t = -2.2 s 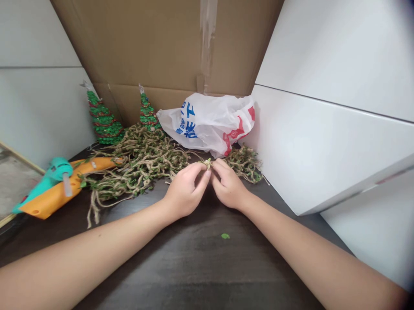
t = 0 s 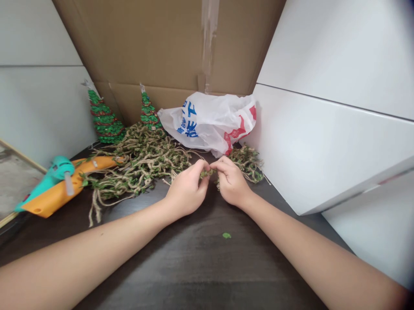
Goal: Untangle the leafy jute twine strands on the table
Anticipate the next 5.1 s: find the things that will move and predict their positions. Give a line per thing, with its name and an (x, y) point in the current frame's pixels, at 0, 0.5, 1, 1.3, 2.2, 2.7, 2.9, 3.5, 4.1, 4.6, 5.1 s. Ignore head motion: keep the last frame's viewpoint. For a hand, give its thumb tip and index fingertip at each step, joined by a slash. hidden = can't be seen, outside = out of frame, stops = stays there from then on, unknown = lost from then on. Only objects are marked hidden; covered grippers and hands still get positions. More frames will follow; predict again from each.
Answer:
tangled bunch of leafy jute twine: (211, 173) (215, 169) (208, 171) (208, 168) (208, 168) (208, 166) (208, 164) (208, 163) (206, 164) stops
left hand: (205, 177)/(209, 173) (206, 177)/(212, 169) (204, 172)/(209, 164) (202, 171)/(207, 165) (210, 172)/(208, 177) (210, 171)/(207, 182) (211, 171)/(212, 180) (210, 171)/(215, 164) (207, 170)/(209, 170) (206, 168)/(200, 181) (208, 170)/(204, 178)
right hand: (219, 169)/(207, 172) (226, 161)/(216, 161) (209, 174)/(203, 166) (213, 170)/(208, 165) (213, 170)/(204, 166) (213, 168)/(205, 163) (210, 171)/(201, 165) (209, 171)/(203, 166) (209, 175)/(204, 176) (209, 178)/(205, 179) (206, 179)/(206, 180)

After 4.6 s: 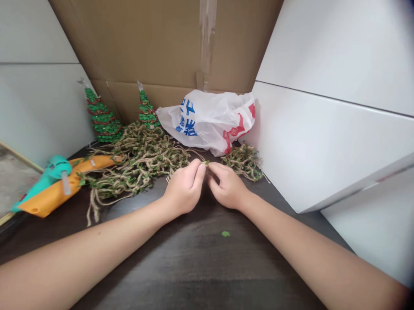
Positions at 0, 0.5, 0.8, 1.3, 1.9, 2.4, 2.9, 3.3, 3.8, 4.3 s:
left hand: (205, 167)/(199, 180) (207, 169)/(203, 177) (206, 168)/(200, 180) (210, 171)/(203, 182) (209, 173)/(202, 183) (210, 171)/(201, 183) (208, 172)/(207, 175) (205, 172)/(213, 165) (204, 171)/(210, 165) (200, 167)/(207, 164)
right hand: (208, 176)/(204, 178) (205, 178)/(205, 179) (207, 177)/(206, 178) (212, 174)/(206, 177) (212, 170)/(214, 179) (210, 170)/(214, 180) (215, 166)/(216, 175) (211, 168)/(212, 177) (206, 174)/(205, 178) (207, 171)/(204, 172)

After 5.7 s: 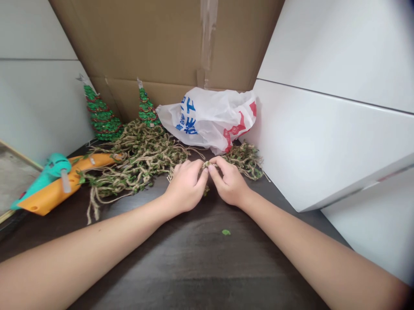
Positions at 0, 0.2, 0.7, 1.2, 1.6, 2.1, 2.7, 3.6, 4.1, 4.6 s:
tangled bunch of leafy jute twine: (206, 168) (207, 168) (209, 169) (215, 171) (211, 166) (210, 169) (208, 169) (210, 176) (211, 183) (212, 188)
left hand: (207, 169)/(204, 176) (209, 169)/(202, 179) (212, 170)/(207, 182) (213, 174)/(217, 170) (209, 172)/(213, 160) (208, 168)/(211, 169) (209, 172)/(205, 178) (206, 172)/(208, 169) (208, 174)/(204, 181) (208, 173)/(205, 182)
right hand: (210, 167)/(208, 169) (211, 165)/(209, 163) (213, 164)/(213, 171) (214, 171)/(213, 173) (212, 166)/(209, 172) (211, 166)/(216, 175) (212, 164)/(217, 175) (211, 165)/(215, 175) (210, 165)/(213, 172) (207, 169)/(214, 177)

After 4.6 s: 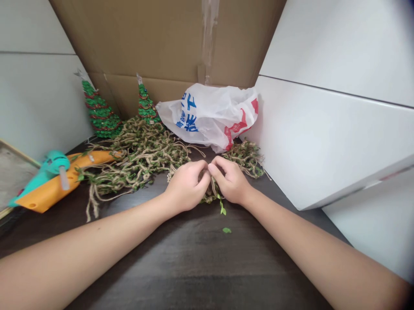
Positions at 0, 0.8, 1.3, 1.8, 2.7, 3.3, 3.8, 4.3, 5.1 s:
tangled bunch of leafy jute twine: (212, 186) (213, 189) (214, 190) (213, 190) (211, 185) (211, 180) (211, 180) (212, 177) (212, 174)
left hand: (209, 171)/(205, 180) (212, 174)/(209, 183) (212, 176)/(212, 183) (212, 176)/(214, 182) (208, 167)/(205, 177) (213, 169)/(210, 178) (213, 170)/(211, 177) (213, 170)/(213, 174) (212, 171)/(209, 176)
right hand: (208, 166)/(215, 175) (210, 162)/(219, 177) (209, 163)/(218, 178) (209, 164)/(217, 179) (210, 166)/(213, 171) (216, 165)/(203, 160) (213, 167)/(206, 166) (215, 161)/(213, 161) (213, 161)/(214, 169)

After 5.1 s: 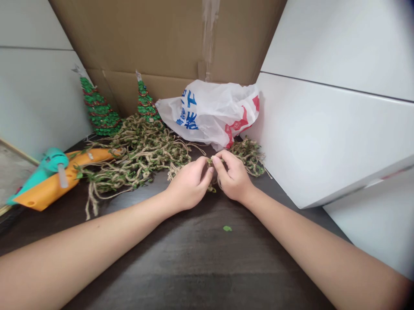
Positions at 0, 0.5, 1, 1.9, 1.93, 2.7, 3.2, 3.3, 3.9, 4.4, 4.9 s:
left hand: (213, 169)/(210, 174) (213, 171)/(208, 180) (215, 168)/(210, 178) (213, 168)/(204, 179) stops
right hand: (214, 159)/(214, 167) (216, 157)/(215, 164) (212, 163)/(202, 161) (213, 167)/(224, 176) (213, 168)/(224, 176) (213, 162)/(220, 173) (214, 159)/(218, 167) (215, 159)/(217, 167) (212, 163)/(220, 174) (215, 169)/(217, 172) (214, 165)/(204, 162)

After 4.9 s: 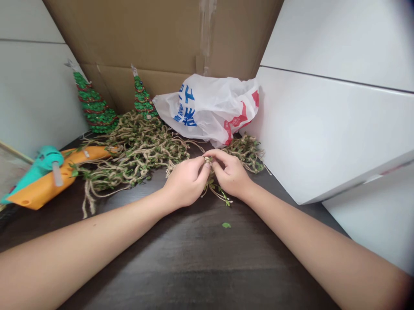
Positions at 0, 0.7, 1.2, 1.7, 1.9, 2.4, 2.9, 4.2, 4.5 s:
tangled bunch of leafy jute twine: (211, 176) (209, 175) (210, 173) (211, 168) (211, 166) (213, 167) (222, 164) (218, 169) (216, 164)
left hand: (209, 165)/(204, 177) (207, 163)/(201, 176) (209, 160)/(204, 176) (208, 159)/(205, 172) (206, 162)/(206, 160) (206, 166)/(209, 161) (212, 168)/(212, 162) (211, 169)/(212, 165) (214, 171)/(210, 168)
right hand: (213, 162)/(202, 159) (208, 172)/(205, 167) (209, 164)/(205, 159) (212, 160)/(202, 156) (212, 158)/(203, 157) (211, 158)/(205, 162) (210, 157)/(217, 174) (211, 162)/(214, 170) (207, 159)/(217, 175)

